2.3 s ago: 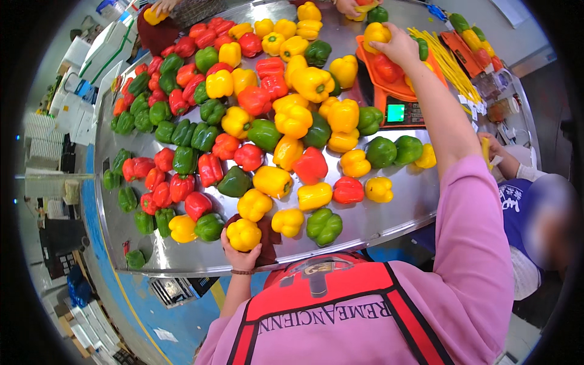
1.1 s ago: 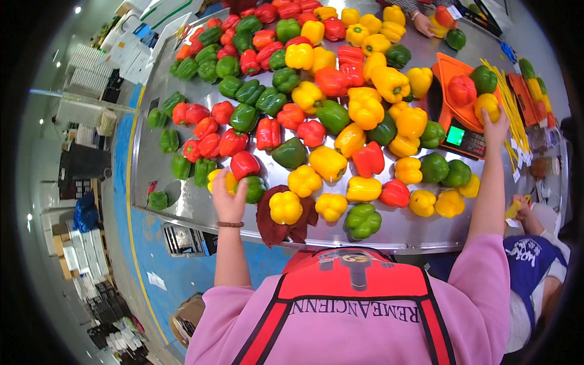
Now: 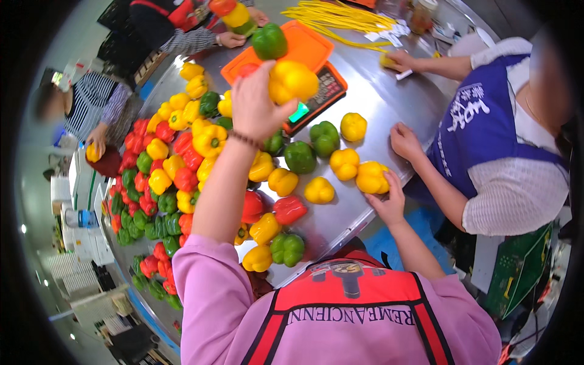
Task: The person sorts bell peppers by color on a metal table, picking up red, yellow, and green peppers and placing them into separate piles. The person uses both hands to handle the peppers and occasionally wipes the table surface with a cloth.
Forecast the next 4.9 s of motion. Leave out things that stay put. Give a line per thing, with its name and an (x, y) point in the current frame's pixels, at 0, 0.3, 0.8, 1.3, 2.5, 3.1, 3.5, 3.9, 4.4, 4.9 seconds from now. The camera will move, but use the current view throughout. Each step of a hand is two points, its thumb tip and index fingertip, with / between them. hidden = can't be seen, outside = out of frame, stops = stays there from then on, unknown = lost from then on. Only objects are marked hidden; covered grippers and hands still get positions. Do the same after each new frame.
yellow bell pepper: (235, 284) (235, 284) (235, 284) (235, 284) (235, 284) (235, 284) (235, 284) (237, 286) (239, 276) (232, 256)
yellow bell pepper: (372, 178) (373, 178) (372, 176) (373, 176) (377, 181) (379, 176) (376, 173) (369, 169) (361, 165) (353, 162)
yellow bell pepper: (293, 83) (293, 60) (281, 63) stops
left hand: (292, 105)/(272, 67) (290, 65)/(274, 41) (234, 114)/(213, 99) (258, 94)/(237, 70) (231, 127)/(211, 102) (196, 241)/(183, 228) (227, 256)/(215, 242) (233, 269)/(217, 257) (252, 281)/(226, 267) (245, 265)/(209, 254)
right hand: (369, 195)/(385, 173) (364, 194)/(385, 177) (365, 193)/(386, 174) (366, 192)/(388, 174) (372, 194)/(394, 174) (364, 187)/(380, 163) (372, 184)/(391, 162) unknown

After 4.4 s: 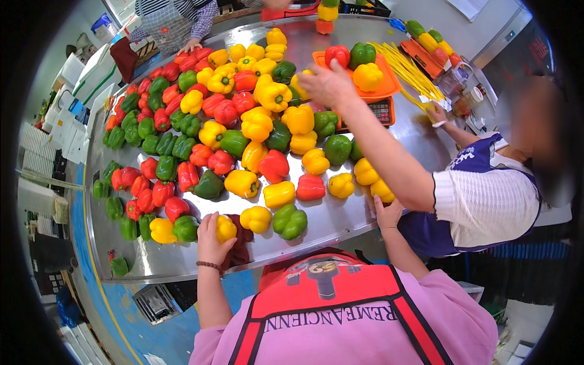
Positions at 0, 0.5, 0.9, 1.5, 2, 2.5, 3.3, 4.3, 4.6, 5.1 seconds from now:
yellow bell pepper: (224, 229) (229, 205) (232, 206) (217, 194) (237, 222) (356, 65) (336, 53) stops
yellow bell pepper: (375, 178) (370, 173) (362, 174) stops
dark red cloth: (237, 245) (237, 245) (226, 227) (223, 230) (237, 239) (235, 232) (235, 232) (235, 232) (239, 229) (232, 215)
green bell pepper: (147, 226) (147, 226) (147, 226) (147, 226) (147, 226) (147, 226) (143, 228) (303, 105) (343, 71) (344, 63)
left hand: (233, 240)/(217, 213) (237, 220)/(210, 190) (245, 234)/(219, 215) (232, 242)/(220, 235) (237, 218)/(223, 204) (175, 240)/(150, 242) (143, 226)/(137, 231) (210, 209)/(210, 201) (245, 249)/(232, 226) (224, 224)/(225, 207)

